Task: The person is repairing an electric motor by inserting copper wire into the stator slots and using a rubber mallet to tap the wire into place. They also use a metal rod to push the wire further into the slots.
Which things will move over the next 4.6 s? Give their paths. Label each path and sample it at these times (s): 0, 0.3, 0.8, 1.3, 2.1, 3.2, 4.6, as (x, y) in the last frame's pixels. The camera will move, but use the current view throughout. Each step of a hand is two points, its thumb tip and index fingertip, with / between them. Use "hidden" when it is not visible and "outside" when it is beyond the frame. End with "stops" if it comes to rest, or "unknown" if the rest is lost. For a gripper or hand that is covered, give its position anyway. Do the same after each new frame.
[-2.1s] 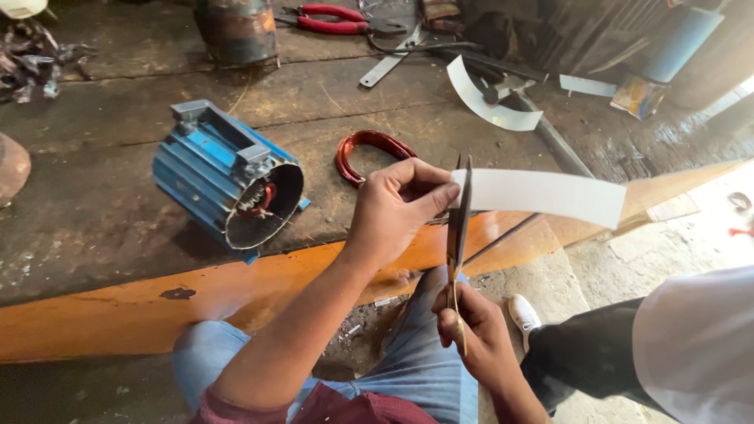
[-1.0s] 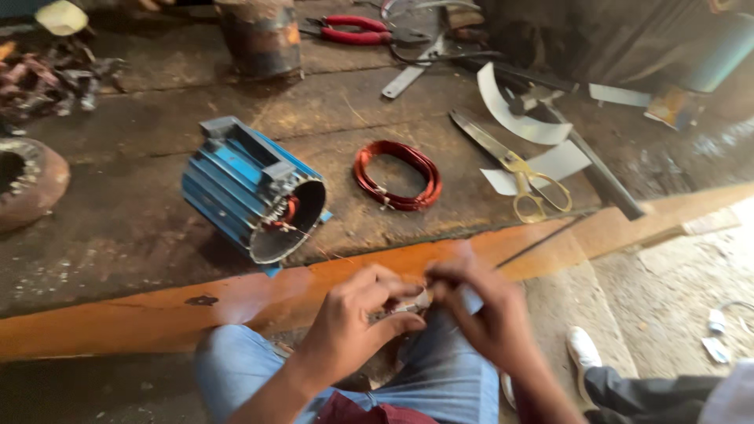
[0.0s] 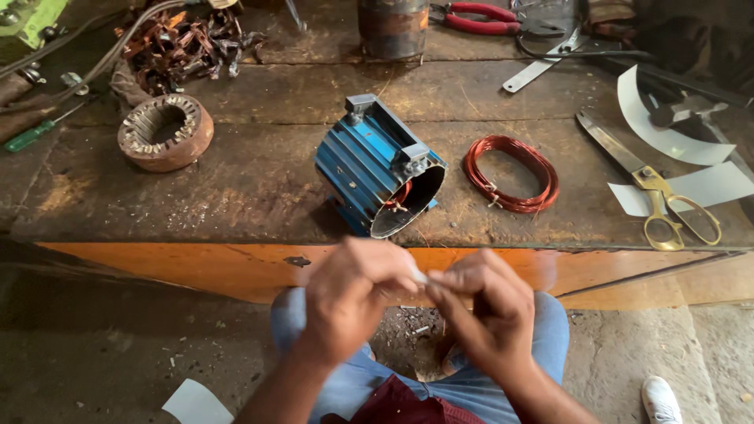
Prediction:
small folded white paper piece: (419, 277) (417, 229) hidden hidden hidden hidden hidden
left hand: (390, 271)/(392, 272) (343, 145)/(346, 129) (360, 171)/(369, 149) (361, 164)/(370, 144) (359, 171)/(369, 150) (355, 149)/(357, 132) (365, 146)/(366, 128)
right hand: (430, 284)/(437, 273) (392, 216)/(400, 211) (397, 218)/(404, 214) (394, 215)/(402, 207) (392, 253)/(394, 212) (429, 190)/(425, 182) (428, 181)/(429, 164)

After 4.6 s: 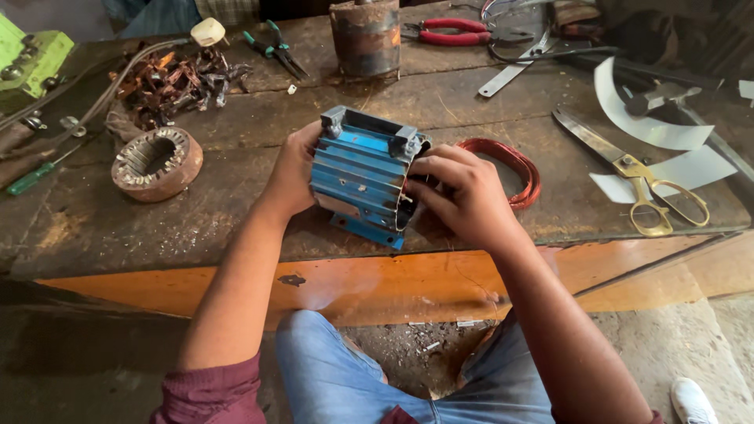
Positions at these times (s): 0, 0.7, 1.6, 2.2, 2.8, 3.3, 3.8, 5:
blue finned motor housing: (366, 174) (359, 165) (362, 157) stops
left hand: (347, 160)/(346, 142) (340, 141)/(345, 141) (330, 126)/(343, 130) (346, 153)/(345, 135) (351, 149)/(351, 132) (345, 146)/(349, 142) (344, 149)/(348, 138) (361, 150)/(355, 119)
right hand: (411, 187)/(410, 170) (403, 184)/(401, 164) (399, 167)/(404, 154) (401, 161)/(410, 149) (406, 164)/(410, 143) (403, 170)/(410, 146) (402, 170)/(406, 147) (403, 165)/(404, 139)

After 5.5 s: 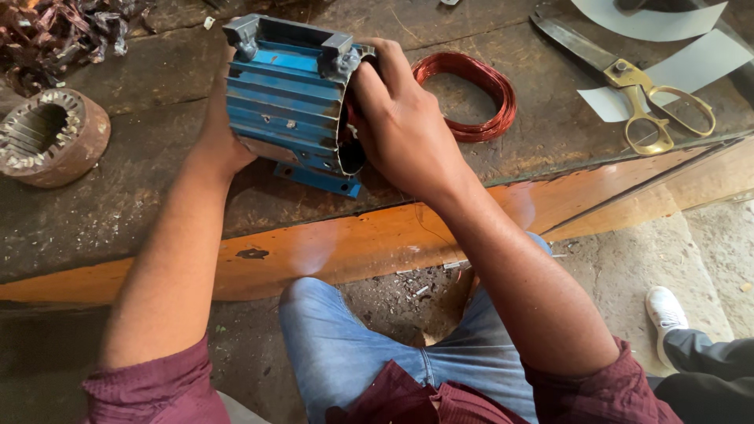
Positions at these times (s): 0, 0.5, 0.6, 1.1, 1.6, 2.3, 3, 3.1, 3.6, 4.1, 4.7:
left hand: (227, 49)/(275, 61) (224, 42)/(276, 63) (239, 51)/(279, 59) (285, 87)/(270, 60) (290, 102)/(268, 57) (286, 108)/(283, 86) (290, 87)/(270, 59) (269, 68)/(268, 51) (272, 102)/(266, 67) (270, 97)/(252, 63) (274, 113)/(268, 100)
right hand: (354, 107)/(344, 63) (363, 105)/(356, 73) (360, 100)/(358, 73) (362, 119)/(368, 96) (348, 108)/(344, 65) (352, 124)/(352, 89) (360, 103)/(358, 73) (368, 103)/(362, 75) (352, 120)/(358, 90) (360, 106)/(348, 75) (351, 122)/(356, 91)

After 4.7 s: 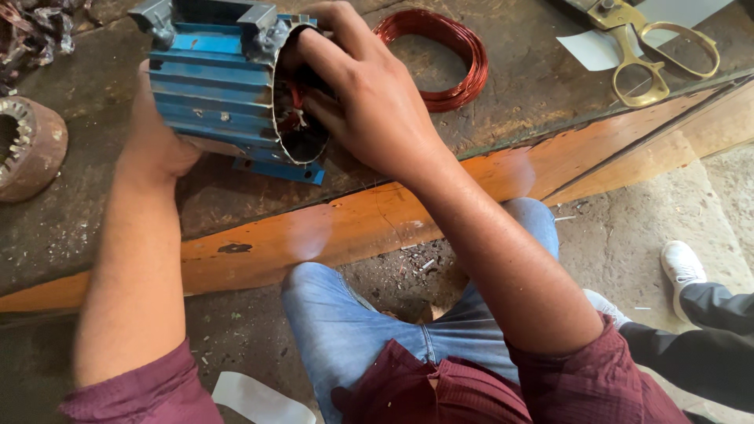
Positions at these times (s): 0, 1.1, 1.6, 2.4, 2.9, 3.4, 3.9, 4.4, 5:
left hand: (226, 96)/(219, 82) (228, 84)/(222, 57) (204, 67)/(200, 33) (220, 67)/(213, 44) (161, 65)/(201, 64) (204, 73)/(210, 60) (222, 77)/(199, 47) (175, 57)/(196, 58) (230, 99)/(218, 77)
right hand: (302, 97)/(299, 60) (313, 91)/(311, 68) (310, 87)/(303, 52) (304, 93)/(292, 54) (296, 88)/(298, 51) (302, 89)/(289, 51) (310, 94)/(280, 44) (308, 98)/(299, 59) (316, 102)/(305, 64)

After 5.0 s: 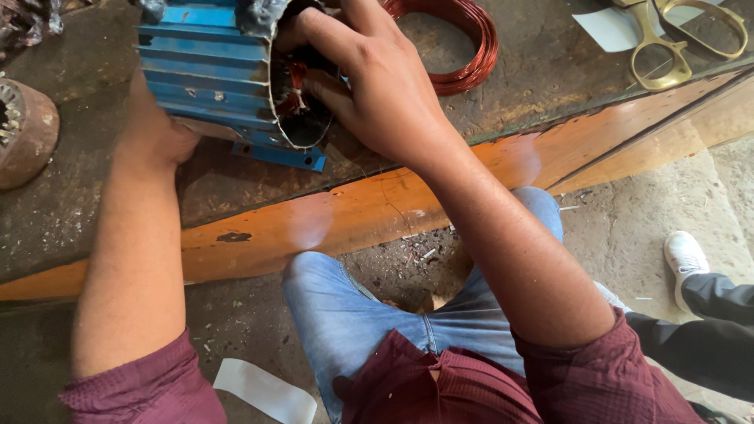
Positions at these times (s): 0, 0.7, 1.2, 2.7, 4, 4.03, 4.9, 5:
blue finned motor housing: (224, 71) (224, 70) (221, 69) (218, 78) (162, 94) (163, 95) (164, 70) (165, 73)
left hand: (225, 84)/(212, 61) (224, 64)/(219, 42) (222, 72)/(216, 49) (216, 59)/(211, 38) (168, 33)/(182, 3) (162, 29)/(181, 3) (201, 70)/(201, 41) (194, 60)/(204, 39)
right hand: (312, 85)/(301, 44) (313, 78)/(301, 49) (308, 66)/(291, 31) (307, 79)/(269, 31) (296, 114)/(239, 92) (296, 114)/(240, 90) (305, 80)/(250, 71) (298, 87)/(237, 68)

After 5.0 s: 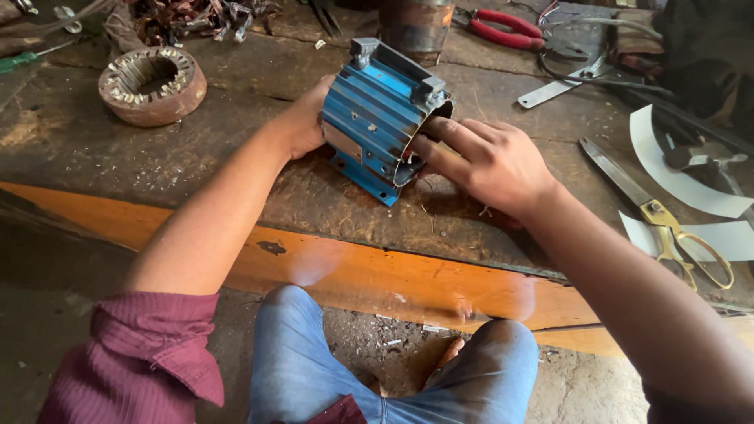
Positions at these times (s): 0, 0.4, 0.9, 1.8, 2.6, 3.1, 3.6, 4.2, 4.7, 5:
large brass-handled scissors: (659, 217) (659, 217) (659, 217) (659, 217) (659, 217) (663, 227) (612, 325) (556, 291) (578, 298) (602, 310)
white insulation paper strip: (692, 239) (692, 239) (692, 239) (692, 239) (692, 239) (686, 247) (590, 214) (649, 230) (657, 244) (648, 217)
left hand: (364, 106)/(375, 97) (361, 122)/(360, 82) (357, 81)/(367, 89) (370, 102)/(379, 95) (440, 179)/(441, 172) (610, 270)/(616, 266) (575, 215)/(573, 204) (578, 211)/(580, 199) (594, 229)/(596, 217) (578, 213)/(576, 195)
right hand: (440, 162)/(414, 133) (445, 162)/(413, 136) (439, 167)/(413, 141) (435, 156)/(419, 148) (641, 269)/(648, 253) (650, 278)/(671, 280) (589, 374)/(580, 364) (520, 343)/(512, 338) (553, 359)/(537, 362) (575, 346)/(569, 354)

